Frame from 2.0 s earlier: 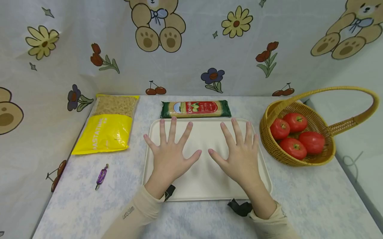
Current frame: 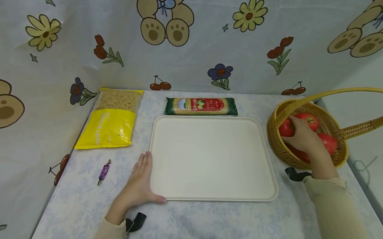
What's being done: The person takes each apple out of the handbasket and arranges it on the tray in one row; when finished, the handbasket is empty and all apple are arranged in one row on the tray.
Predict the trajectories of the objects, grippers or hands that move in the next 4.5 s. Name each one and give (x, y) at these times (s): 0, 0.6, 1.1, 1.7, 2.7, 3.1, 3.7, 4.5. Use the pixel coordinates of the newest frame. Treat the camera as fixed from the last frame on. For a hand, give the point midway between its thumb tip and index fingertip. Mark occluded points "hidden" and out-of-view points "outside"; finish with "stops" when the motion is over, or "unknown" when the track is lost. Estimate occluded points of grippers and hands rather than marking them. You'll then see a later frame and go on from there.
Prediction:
red apple: (287, 128) (293, 125) (302, 137) (205, 134) (162, 131) (162, 131) (165, 132) (165, 132)
right hand: (286, 125) (295, 123) (301, 133) (205, 134) (161, 130) (160, 131) (170, 130) (274, 138)

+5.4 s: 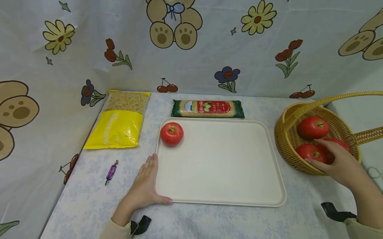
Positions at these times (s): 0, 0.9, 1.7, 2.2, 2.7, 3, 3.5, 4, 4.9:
red apple: (311, 153) (308, 152) (311, 151) (316, 147) (279, 139) (246, 135) (210, 133) (195, 135) (197, 135)
right hand: (314, 150) (307, 149) (311, 146) (314, 142) (276, 138) (242, 135) (206, 132) (192, 134) (201, 134)

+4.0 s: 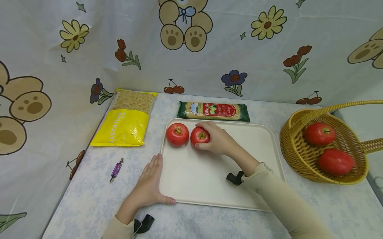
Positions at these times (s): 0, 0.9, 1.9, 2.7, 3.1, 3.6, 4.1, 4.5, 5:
right hand: (198, 135) (207, 135) (318, 137) (331, 125) (328, 128) (324, 131) (320, 130) (324, 131) (327, 138)

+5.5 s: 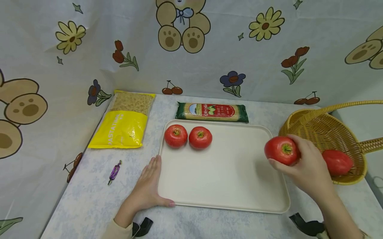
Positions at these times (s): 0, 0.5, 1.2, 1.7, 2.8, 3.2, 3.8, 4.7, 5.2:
red apple: (282, 151) (238, 140) (225, 137) stops
red apple: (336, 163) (336, 163) (336, 163) (336, 163) (336, 161) (333, 159) (324, 151) (330, 149) (315, 156)
right hand: (282, 148) (239, 139) (226, 136) (226, 137) (335, 155) (342, 161) (324, 147) (329, 147) (308, 152)

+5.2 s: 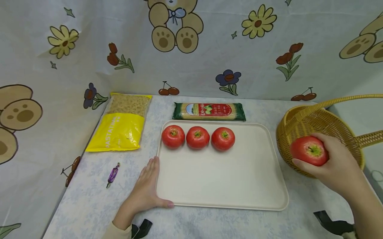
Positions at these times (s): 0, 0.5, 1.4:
red apple: (309, 152) (265, 146) (248, 138)
right hand: (305, 148) (263, 144) (247, 135)

